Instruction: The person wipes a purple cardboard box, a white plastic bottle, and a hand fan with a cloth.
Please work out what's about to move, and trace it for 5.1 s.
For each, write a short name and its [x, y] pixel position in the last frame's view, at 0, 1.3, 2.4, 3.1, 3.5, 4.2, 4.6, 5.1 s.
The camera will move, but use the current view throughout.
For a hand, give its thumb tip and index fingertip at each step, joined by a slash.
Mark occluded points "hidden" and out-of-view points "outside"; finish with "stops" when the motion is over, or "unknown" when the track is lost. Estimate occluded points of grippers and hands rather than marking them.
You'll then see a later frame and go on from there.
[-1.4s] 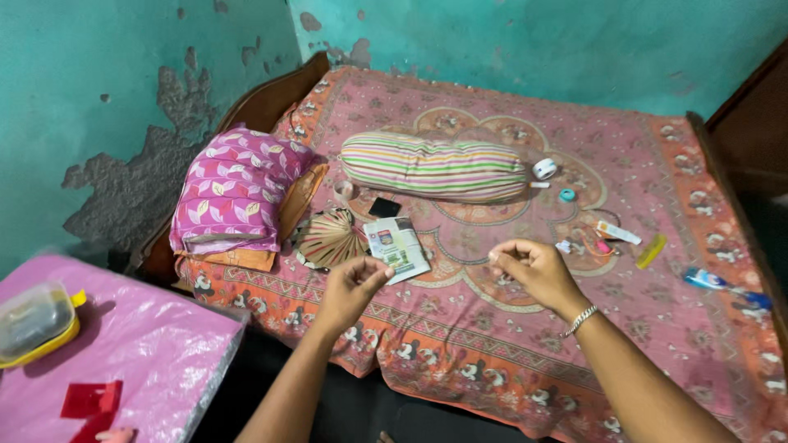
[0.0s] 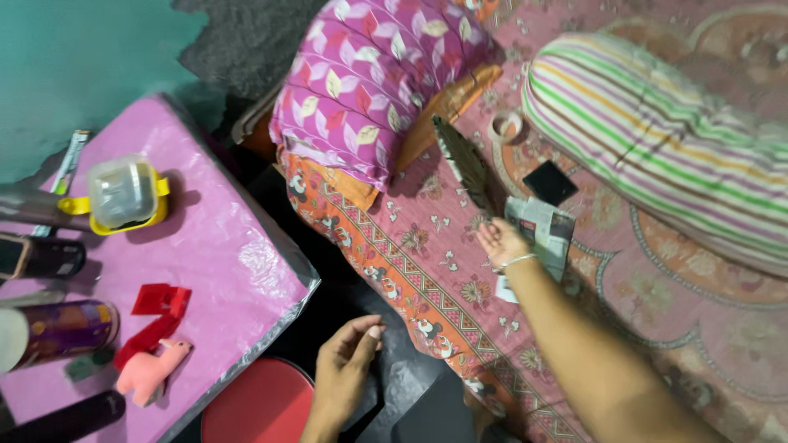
palm-leaf hand fan: [463, 166] outside outside outside outside outside outside outside
left hand: [376, 329]/[383, 319] outside outside outside outside outside outside outside
right hand: [494, 217]/[493, 218] [207, 408]/[194, 424] outside outside outside outside outside outside

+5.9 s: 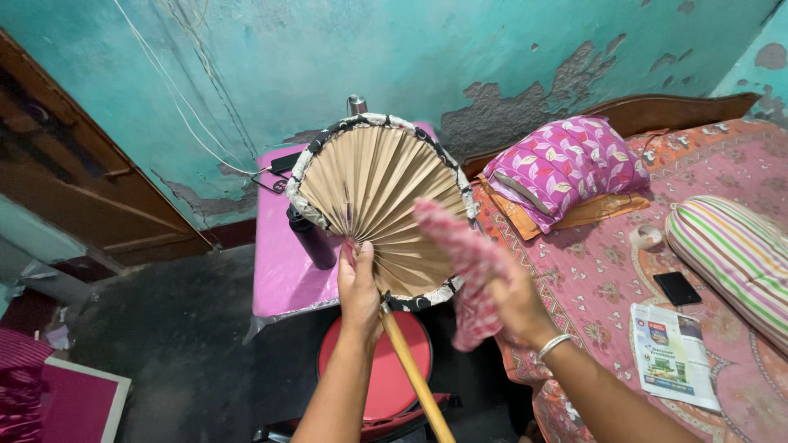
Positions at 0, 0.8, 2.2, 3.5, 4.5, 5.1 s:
palm-leaf hand fan: [384, 209] [404, 208] [399, 219] [421, 225] [424, 229] [430, 234]
red and white checkered cloth: [473, 268] [450, 259] [500, 257] [523, 227] [489, 220] [481, 188]
left hand: [365, 243]/[366, 224] [390, 254]/[393, 239] [379, 250]/[381, 233] [392, 253]/[396, 241] [396, 259]/[404, 248] [406, 260]/[412, 243]
right hand: [488, 270]/[483, 251] [445, 280]/[448, 249] [521, 253]/[512, 221] [545, 229]/[539, 202] [496, 233]/[490, 215] [481, 218]/[468, 206]

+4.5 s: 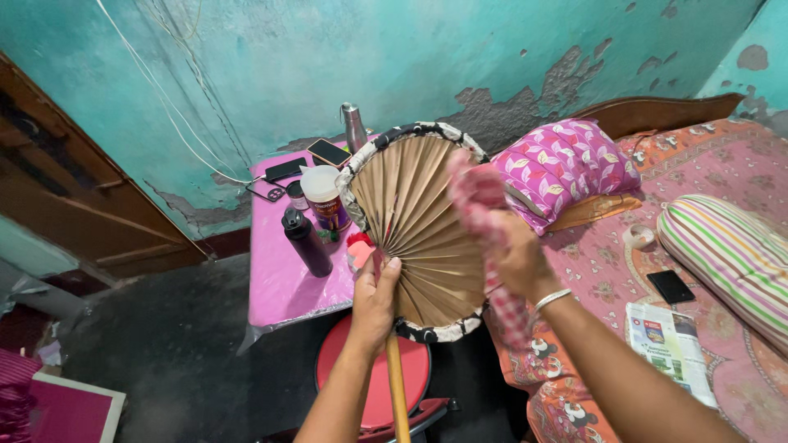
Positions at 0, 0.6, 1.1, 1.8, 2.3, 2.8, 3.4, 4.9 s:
palm-leaf hand fan: [421, 231] [427, 236] [424, 243] [436, 249] [441, 251] [443, 252] [442, 260] [455, 260]
red and white checkered cloth: [485, 221] [476, 190] [467, 215] [480, 203] [478, 191] [475, 172] [471, 194] [501, 143]
left hand: [394, 261]/[402, 250] [404, 262]/[410, 245] [396, 263]/[407, 255] [417, 263]/[424, 251] [406, 270]/[414, 251] [411, 269]/[416, 250] [411, 276]/[420, 259] [418, 278]/[426, 258]
right hand: [493, 234]/[486, 216] [477, 219]/[464, 207] [467, 229]/[456, 217] [463, 229]/[453, 212] [496, 206]/[486, 193] [478, 199]/[474, 189] [475, 215]/[467, 204] [500, 154]/[492, 146]

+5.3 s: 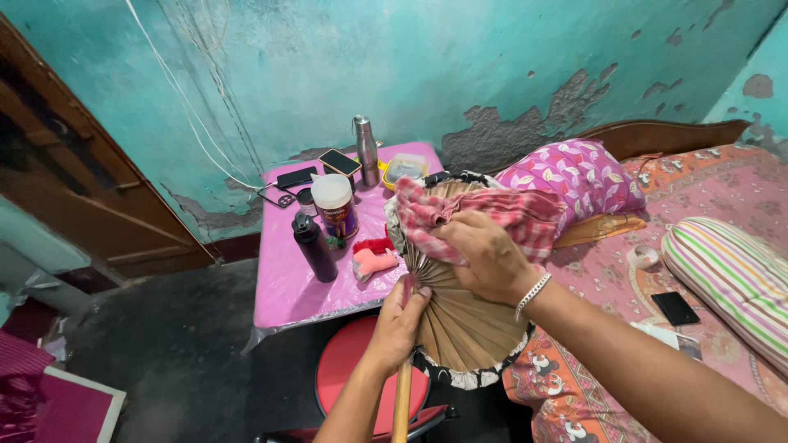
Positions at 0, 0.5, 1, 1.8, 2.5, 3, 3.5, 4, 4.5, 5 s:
palm-leaf hand fan: [458, 283] [465, 282] [458, 300] [466, 303] [465, 293] [470, 303] [470, 306] [447, 265] [403, 220] [435, 257]
red and white checkered cloth: [483, 215] [515, 172] [474, 224] [484, 219] [457, 189] [482, 235] [467, 240] [538, 154] [438, 259] [468, 159]
left hand: [428, 288]/[433, 280] [429, 292]/[436, 281] [425, 291]/[426, 279] [433, 292]/[432, 273] [439, 290]/[437, 267] [441, 293]/[430, 267] [443, 297]/[424, 260] [413, 276]/[414, 260] [378, 261]/[380, 249] [409, 276]/[402, 252]
right hand: [462, 258]/[441, 234] [529, 173]/[522, 161] [447, 262]/[425, 242] [443, 247]/[424, 226] [458, 207]/[442, 186] [447, 248]/[422, 231] [446, 242]/[415, 221] [536, 160]/[537, 142] [437, 312]/[416, 283] [464, 204]/[455, 178]

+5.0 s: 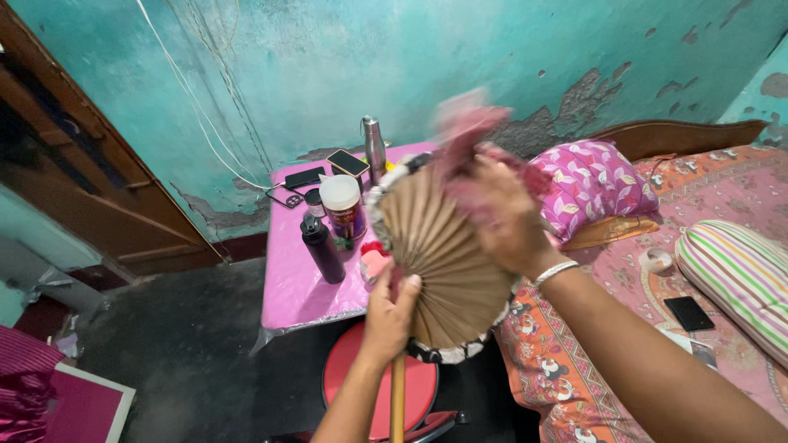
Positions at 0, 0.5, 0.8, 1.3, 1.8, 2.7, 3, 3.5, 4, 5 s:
palm-leaf hand fan: [443, 258] [461, 278] [380, 217] [371, 211] [337, 227] [320, 241] [367, 214] [358, 197] [395, 181] [520, 174]
red and white checkered cloth: [478, 160] [517, 185] [462, 332] [416, 259] [425, 283] [491, 336] [514, 323] [534, 360] [524, 290] [573, 243]
left hand: [416, 278]/[409, 253] [421, 290]/[419, 261] [353, 256]/[350, 240] [389, 252]/[387, 240] [355, 256]/[346, 239] [322, 252]/[317, 236] [419, 259]/[432, 262] [466, 239]/[473, 231] [480, 243]/[501, 247] [562, 276]/[570, 290]
right hand: [473, 206]/[464, 179] [516, 175]/[510, 177] [481, 270]/[480, 293] [422, 303]/[411, 264] [441, 306]/[428, 289] [490, 330]/[480, 312] [520, 273]/[512, 278] [534, 302]/[517, 316] [538, 326]/[531, 299] [589, 278]/[587, 258]

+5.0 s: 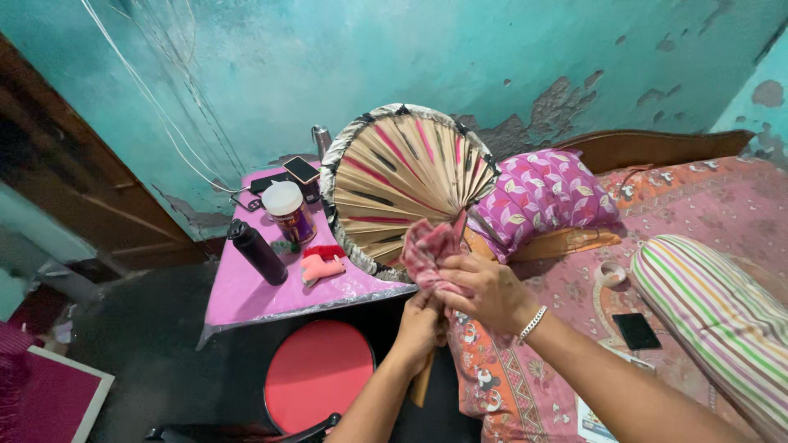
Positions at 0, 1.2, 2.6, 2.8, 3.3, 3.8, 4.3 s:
palm-leaf hand fan: [404, 187] [454, 384] [452, 351] [446, 349] [452, 337] [448, 334] [454, 325]
red and white checkered cloth: [433, 255] [452, 284] [476, 232] [468, 260] [469, 242] [470, 271] [499, 233]
left hand: [442, 287]/[450, 301] [448, 322]/[425, 318] [411, 310]/[417, 301] [407, 304]/[410, 296] [408, 303]/[413, 296] [401, 293]/[409, 287] [395, 298]/[404, 294]
right hand: [445, 289]/[446, 269] [456, 302]/[450, 283] [483, 239]/[474, 220] [458, 284]/[448, 262] [483, 255]/[469, 242] [448, 300]/[434, 285] [508, 241]/[497, 222]

